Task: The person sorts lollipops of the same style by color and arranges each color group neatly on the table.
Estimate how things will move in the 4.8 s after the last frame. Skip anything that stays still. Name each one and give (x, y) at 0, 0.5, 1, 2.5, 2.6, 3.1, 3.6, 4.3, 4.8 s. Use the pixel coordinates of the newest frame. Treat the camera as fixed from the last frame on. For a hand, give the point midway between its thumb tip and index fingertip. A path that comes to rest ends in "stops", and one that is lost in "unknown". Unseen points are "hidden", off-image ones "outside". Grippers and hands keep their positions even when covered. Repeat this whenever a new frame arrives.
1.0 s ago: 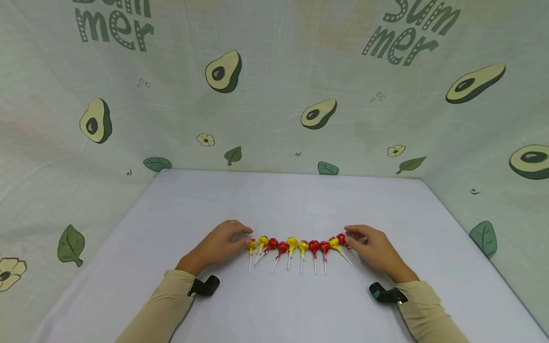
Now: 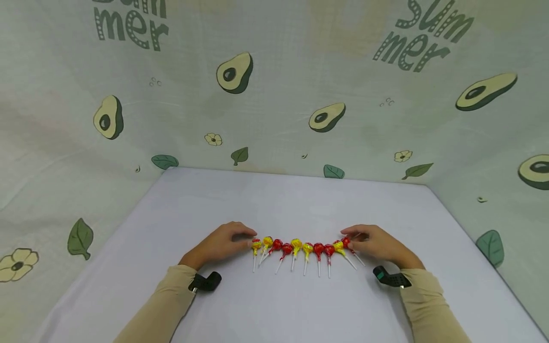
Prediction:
red lollipop: (347, 244) (347, 243) (351, 234) (335, 210) (333, 208) (325, 202) (317, 200) (310, 200) (302, 200)
right hand: (349, 243) (348, 243) (351, 233) (336, 207) (336, 205) (328, 200) (320, 196) (311, 197) (305, 198)

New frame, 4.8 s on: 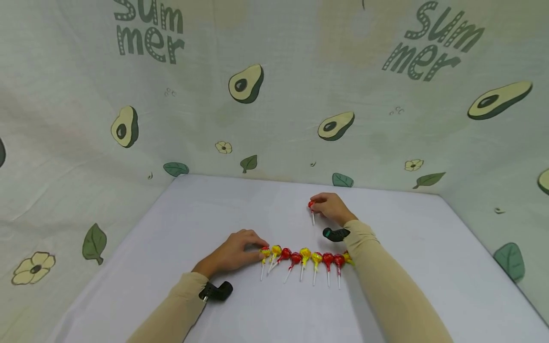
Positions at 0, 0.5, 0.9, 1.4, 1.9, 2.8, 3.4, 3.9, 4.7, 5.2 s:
right hand: (314, 205) (312, 202) (312, 201) (311, 202) (310, 202) (316, 200) (330, 200) (341, 213) (356, 231) (356, 242)

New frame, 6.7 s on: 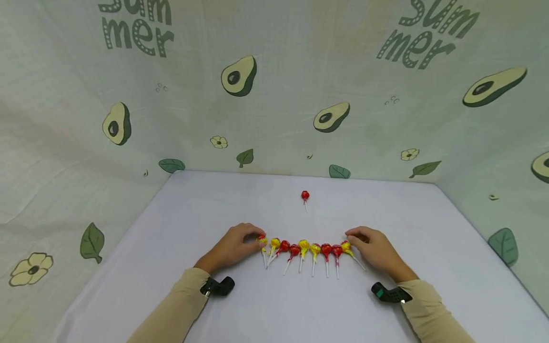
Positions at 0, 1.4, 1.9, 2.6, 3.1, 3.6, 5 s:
yellow lollipop: (262, 242) (263, 230) (274, 225) (281, 218) (284, 218) (289, 215) (302, 211)
left hand: (265, 244) (265, 230) (276, 225) (284, 217) (288, 219) (292, 216) (305, 211)

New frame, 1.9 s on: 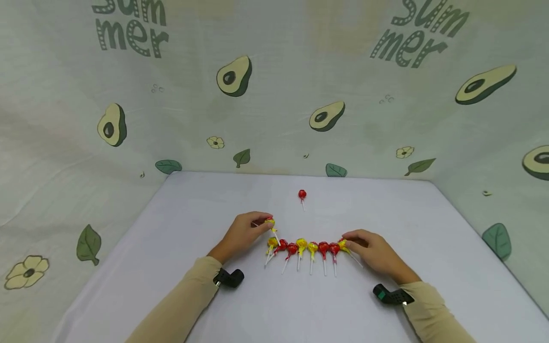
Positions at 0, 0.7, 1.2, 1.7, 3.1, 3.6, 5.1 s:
yellow lollipop: (271, 224) (278, 217) (281, 217) (286, 214) (299, 210) (301, 210) (304, 213)
left hand: (273, 224) (281, 217) (285, 218) (290, 215) (302, 210) (304, 209) (306, 214)

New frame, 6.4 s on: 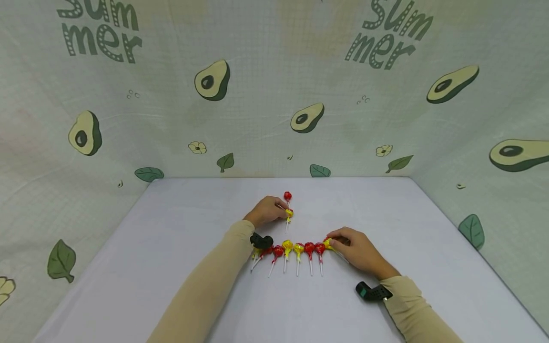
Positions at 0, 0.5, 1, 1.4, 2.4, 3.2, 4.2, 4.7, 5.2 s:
left hand: (290, 215) (288, 215) (286, 211) (283, 212) (267, 236) (261, 247) stops

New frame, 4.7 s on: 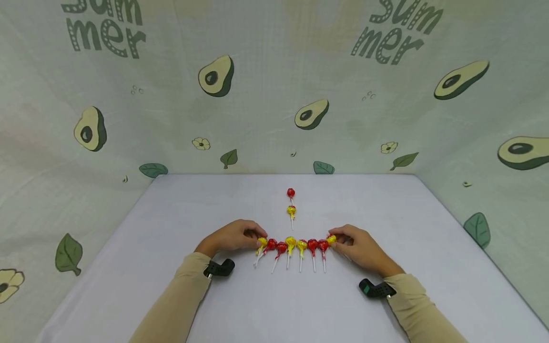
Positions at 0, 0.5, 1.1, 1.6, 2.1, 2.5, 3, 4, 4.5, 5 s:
yellow lollipop: (332, 240) (333, 241) (335, 239) (336, 234) (332, 230) (328, 223) (315, 219) (313, 215) (310, 209) (305, 208)
right hand: (334, 242) (335, 244) (337, 243) (337, 236) (333, 232) (328, 224) (316, 220) (313, 216) (310, 209) (307, 208)

